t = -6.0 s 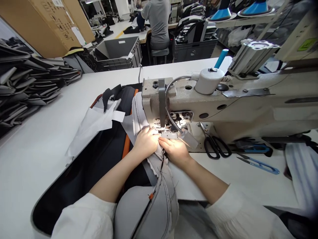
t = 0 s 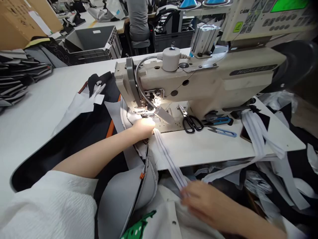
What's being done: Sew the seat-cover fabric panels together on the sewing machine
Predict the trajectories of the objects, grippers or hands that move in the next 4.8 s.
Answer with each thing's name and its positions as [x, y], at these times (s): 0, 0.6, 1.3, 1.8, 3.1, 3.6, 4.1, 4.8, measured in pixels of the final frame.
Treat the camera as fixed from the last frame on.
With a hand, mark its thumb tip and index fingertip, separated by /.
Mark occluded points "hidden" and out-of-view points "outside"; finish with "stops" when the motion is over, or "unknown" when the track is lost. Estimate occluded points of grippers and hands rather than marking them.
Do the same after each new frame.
black and grey seat cover with orange stripe: [102, 153] [103, 129] [100, 150] [103, 135] [100, 143] [101, 135] [100, 127] [99, 140]
long white fabric strip with blue stripes: [170, 163] [159, 147] [156, 153] [156, 152] [159, 154] [159, 150] [160, 148] [165, 155]
left hand: [151, 131]/[150, 131] [150, 134]/[142, 130] [139, 129]/[131, 128] [142, 129]/[136, 133] [140, 131]/[142, 127] [141, 127]/[142, 127] [138, 121]/[138, 128] [144, 130]/[142, 135]
right hand: [182, 192]/[175, 188] [151, 127]/[146, 123] [145, 133]/[146, 120] [146, 135]/[144, 121] [148, 127]/[144, 122] [149, 123]/[144, 120] [153, 128]/[153, 132] [150, 128]/[144, 127]

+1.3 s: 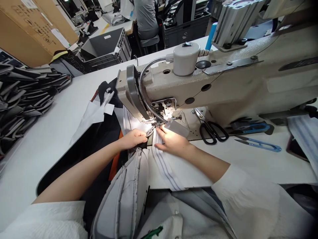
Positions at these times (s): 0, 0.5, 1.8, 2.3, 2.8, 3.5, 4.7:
black and grey seat cover with orange stripe: [109, 163] [112, 146] [109, 155] [110, 146] [109, 138] [108, 152] [105, 133]
long white fabric strip with blue stripes: [168, 167] [169, 167] [172, 169] [172, 166] [174, 164] [179, 171] [176, 179]
left hand: [148, 140]/[139, 140] [152, 140]/[145, 145] [150, 142]/[152, 137] [150, 137]/[152, 136] [147, 131]/[147, 138] [153, 141]/[152, 146] [124, 143]/[136, 141]
right hand: [156, 143]/[156, 128] [156, 146]/[154, 130] [158, 136]/[153, 130] [159, 132]/[153, 128] [164, 139]/[164, 143] [161, 138]/[154, 136] [135, 166]/[124, 147]

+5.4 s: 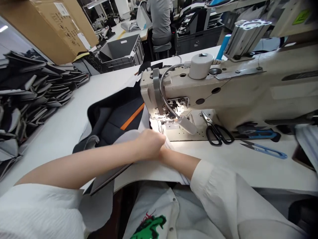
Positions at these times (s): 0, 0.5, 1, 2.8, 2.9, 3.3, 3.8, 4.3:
long white fabric strip with blue stripes: [181, 168] [180, 164] [181, 164] hidden [184, 162] [188, 171] [180, 174] [179, 164]
left hand: [154, 147]/[157, 146] [163, 143]/[159, 145] [164, 136]/[162, 134] [134, 142]/[139, 141] [135, 142]/[139, 141] [139, 142]/[144, 141] [153, 146]/[159, 139] [161, 152]/[162, 141]

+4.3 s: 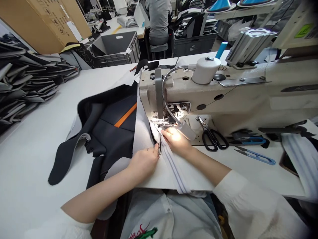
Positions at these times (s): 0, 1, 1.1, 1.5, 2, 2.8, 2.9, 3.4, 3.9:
black and grey seat cover with orange stripe: [114, 129] [113, 125] [112, 126] [109, 131] [108, 133] [109, 132] [109, 132] [110, 127] [111, 128]
left hand: [157, 156]/[157, 145] [149, 149]/[155, 137] [137, 152]/[147, 140] [157, 157]/[159, 158] [154, 149]/[159, 138] [152, 150]/[156, 137] [152, 149]/[156, 136] [151, 144]/[156, 132] [158, 143]/[157, 124]
right hand: [165, 135]/[161, 132] [168, 137]/[163, 132] [161, 146]/[156, 137] [162, 141]/[160, 141] [167, 144]/[175, 149] [166, 138]/[164, 139] [165, 137]/[161, 133] [164, 136]/[160, 131] [164, 137]/[159, 130]

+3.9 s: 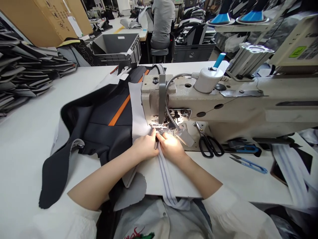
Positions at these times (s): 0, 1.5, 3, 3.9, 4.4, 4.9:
long white fabric strip with blue stripes: [166, 176] [165, 173] [167, 183] [160, 185] [161, 174] [163, 175]
left hand: [155, 147]/[155, 128] [152, 145]/[155, 139] [156, 158]/[156, 142] [149, 162]/[150, 161] [143, 163]/[153, 153] [148, 153]/[154, 146]
right hand: [161, 141]/[157, 134] [161, 139]/[156, 134] [160, 143]/[155, 139] [173, 211]/[179, 216] [161, 146]/[163, 153] [158, 147]/[154, 143]

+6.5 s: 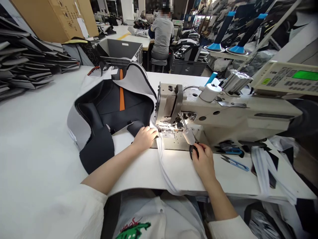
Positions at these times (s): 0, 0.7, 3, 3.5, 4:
black and grey seat cover with orange stripe: [114, 113] [104, 125] [105, 118] [113, 140] outside
long white fabric strip with blue stripes: [164, 167] [154, 176] hidden hidden hidden
black-handled scissors: [195, 146] [173, 151] [208, 145] stops
left hand: [151, 137]/[156, 134] [149, 155]/[148, 157] [68, 89]/[74, 89] [76, 122]/[70, 123] outside
right hand: [195, 150]/[194, 143] [182, 156]/[174, 148] [142, 154]/[129, 148] [144, 171]/[131, 170] [151, 164]/[145, 166]

